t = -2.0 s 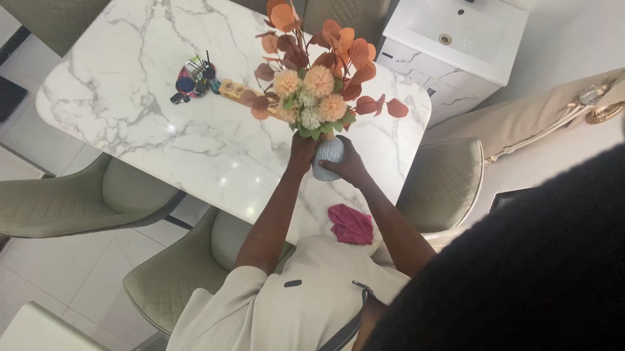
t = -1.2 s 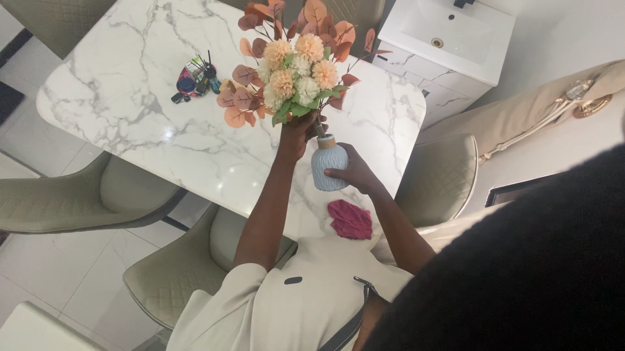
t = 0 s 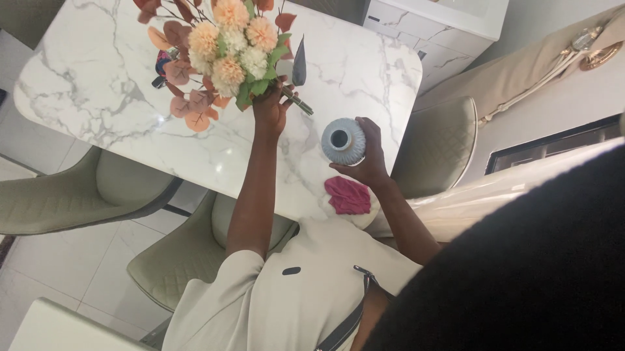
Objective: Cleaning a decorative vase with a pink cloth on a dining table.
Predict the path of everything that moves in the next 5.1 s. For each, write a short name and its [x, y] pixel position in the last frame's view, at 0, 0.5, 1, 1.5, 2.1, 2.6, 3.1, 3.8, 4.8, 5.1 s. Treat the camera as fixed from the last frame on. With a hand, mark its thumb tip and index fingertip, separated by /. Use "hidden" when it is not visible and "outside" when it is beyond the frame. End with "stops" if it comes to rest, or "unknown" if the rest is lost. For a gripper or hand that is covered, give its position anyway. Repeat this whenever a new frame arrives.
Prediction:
light blue textured vase: [344, 142] [341, 137] [332, 131] [332, 115] [325, 108] [316, 99] [320, 103] [339, 105] [338, 121] [332, 118]
artificial flower bouquet: [229, 57] [259, 88] [260, 104] [261, 110] stops
pink cloth: [348, 196] [348, 196] [348, 196] [348, 196] [348, 196] [339, 189] [364, 154] [403, 69] [340, 92] [350, 97]
left hand: [280, 85]/[275, 73] [289, 123]/[284, 115] [288, 133]/[282, 130] [288, 135]/[272, 139] [317, 113]/[318, 95] [300, 103]/[304, 89] [294, 98]/[313, 91] [312, 98]/[331, 89] [336, 125]/[326, 97] [326, 120]/[325, 103]
right hand: [332, 167]/[359, 121] [326, 163]/[362, 119] [321, 159]/[352, 109] [317, 149]/[353, 94] [344, 98]/[344, 92] [336, 202]/[340, 172] [369, 137]/[365, 136] [404, 75]/[398, 71] [353, 88]/[350, 72] [360, 107]/[348, 96]

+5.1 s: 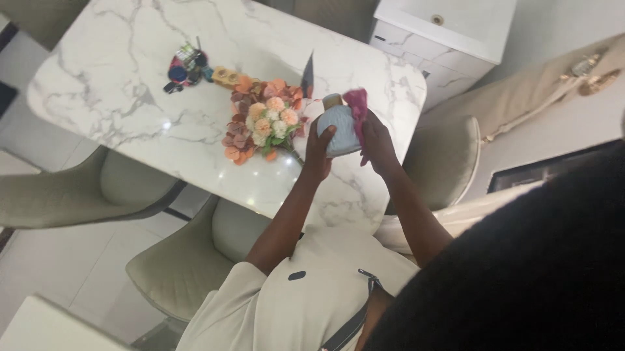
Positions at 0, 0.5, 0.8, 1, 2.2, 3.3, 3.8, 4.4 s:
light blue textured vase: [338, 129] [353, 139] [354, 134] [344, 127] [350, 124] [349, 121] [355, 121] [363, 119]
pink cloth: [357, 109] [374, 124] [375, 122] [368, 107] [379, 103] [381, 97] [386, 90] [415, 113]
left hand: [332, 130]/[332, 114] [340, 139]/[343, 119] [340, 127]/[339, 123] [344, 128]/[336, 117] [323, 116]/[353, 114] [343, 130]/[336, 104] [356, 137]/[341, 101] [340, 130]/[345, 96]
right hand: [367, 119]/[355, 108] [377, 114]/[361, 114] [380, 117]/[367, 108] [368, 116]/[368, 103] [380, 113]/[377, 98] [380, 100]/[387, 82] [381, 96]/[407, 63] [409, 119]/[413, 104]

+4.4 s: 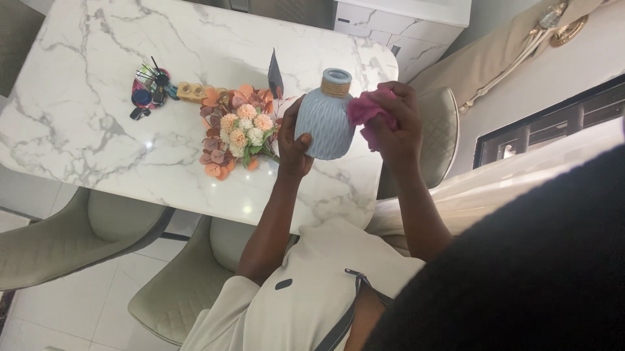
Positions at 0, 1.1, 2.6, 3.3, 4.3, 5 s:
light blue textured vase: [326, 120] [318, 112] [315, 107] [313, 105] [311, 101] [318, 114]
pink cloth: [370, 111] [331, 121] [335, 113] [339, 132] [326, 132] [344, 100]
left hand: [304, 138]/[305, 99] [322, 130]/[297, 99] [317, 122]/[293, 94] [310, 116]/[289, 95] [310, 111]/[284, 93] [314, 124]/[298, 101]
right hand: [370, 113]/[371, 98] [328, 131]/[327, 113] [325, 118]/[329, 105] [334, 123]/[339, 116] [317, 133]/[321, 126] [336, 94]/[339, 89]

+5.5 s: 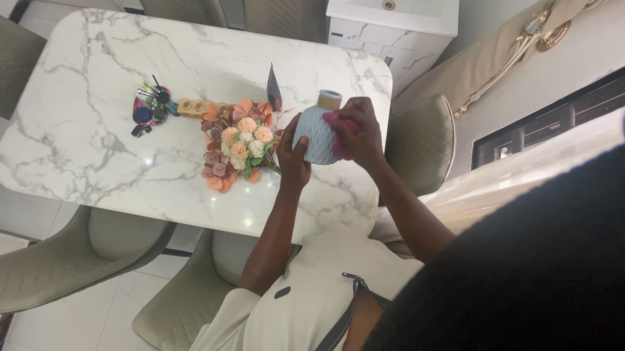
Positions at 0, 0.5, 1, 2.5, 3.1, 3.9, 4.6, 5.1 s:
light blue textured vase: [316, 132] [316, 134] [317, 138] [318, 138] [319, 120] [315, 121] [315, 119] [312, 117]
pink cloth: [341, 133] [331, 159] [334, 134] [341, 134] [343, 130] [338, 116] [333, 129] [332, 132]
left hand: [305, 138]/[299, 117] [292, 138]/[306, 122] [292, 137]/[309, 123] [290, 135]/[314, 125] [299, 129]/[305, 117] [309, 134]/[295, 120] [300, 124]/[294, 118] [296, 127]/[299, 123]
right hand: [334, 124]/[338, 117] [320, 152]/[317, 144] [325, 124]/[326, 117] [334, 119]/[331, 112] [343, 114]/[341, 101] [334, 112]/[326, 100] [330, 129]/[319, 122] [360, 91]/[355, 84]

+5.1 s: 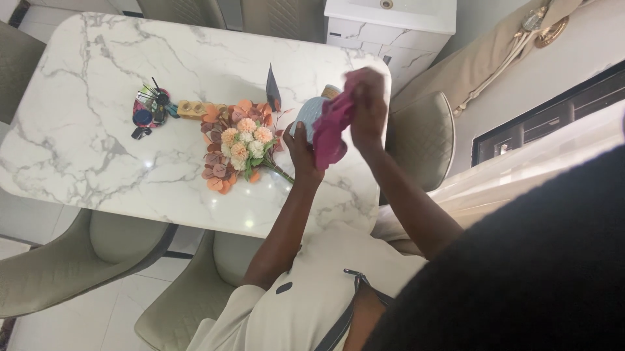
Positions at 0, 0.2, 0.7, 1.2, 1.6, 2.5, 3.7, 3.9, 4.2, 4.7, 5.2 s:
light blue textured vase: [311, 115] [305, 117] [301, 112] [311, 117] [301, 116] [304, 127] [302, 122] [303, 116] [299, 114] [306, 122] [303, 119]
pink cloth: [332, 130] [310, 144] [322, 148] [356, 109] [312, 132] [324, 135] [325, 130] [305, 154] [308, 146] [334, 121] [335, 120]
left hand: [296, 126]/[299, 122] [288, 126]/[289, 123] [295, 120]/[285, 120] [283, 123]/[297, 112] [281, 127]/[300, 113] [280, 132]/[304, 115] [278, 129]/[295, 110] [276, 129]/[286, 113] [280, 127]/[283, 113] [283, 131]/[286, 117] [285, 131]/[280, 116]
right hand: [360, 88]/[355, 81] [313, 151]/[305, 128] [318, 135]/[307, 120] [383, 85]/[381, 64] [321, 143]/[307, 116] [329, 145]/[319, 117] [337, 139]/[322, 109] [316, 162]/[299, 140] [320, 147]/[303, 129] [331, 129]/[336, 101] [325, 129]/[327, 112]

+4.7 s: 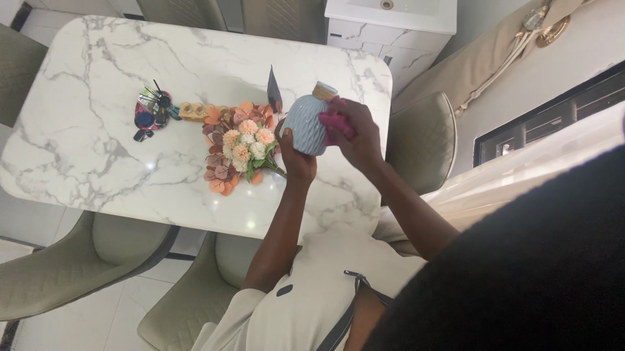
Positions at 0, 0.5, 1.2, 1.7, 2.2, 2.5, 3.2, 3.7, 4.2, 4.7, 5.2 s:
pink cloth: [335, 122] [336, 122] [315, 162] [361, 150] [356, 162] [361, 157] [336, 151] [340, 143] [330, 172] [326, 176] [327, 179]
left hand: [285, 133]/[287, 118] [286, 133]/[281, 118] [278, 125]/[286, 108] [273, 127]/[287, 107] [271, 127]/[286, 106] [271, 128]/[292, 108] [273, 127]/[296, 108] stops
right hand: [333, 130]/[337, 103] [326, 130]/[328, 114] [312, 169]/[308, 157] [370, 129]/[362, 127] [363, 144]/[368, 143] [378, 135]/[368, 129] [337, 139]/[334, 126] [345, 135]/[342, 125] [329, 161]/[322, 153] [326, 164]/[321, 157] [323, 169]/[316, 162]

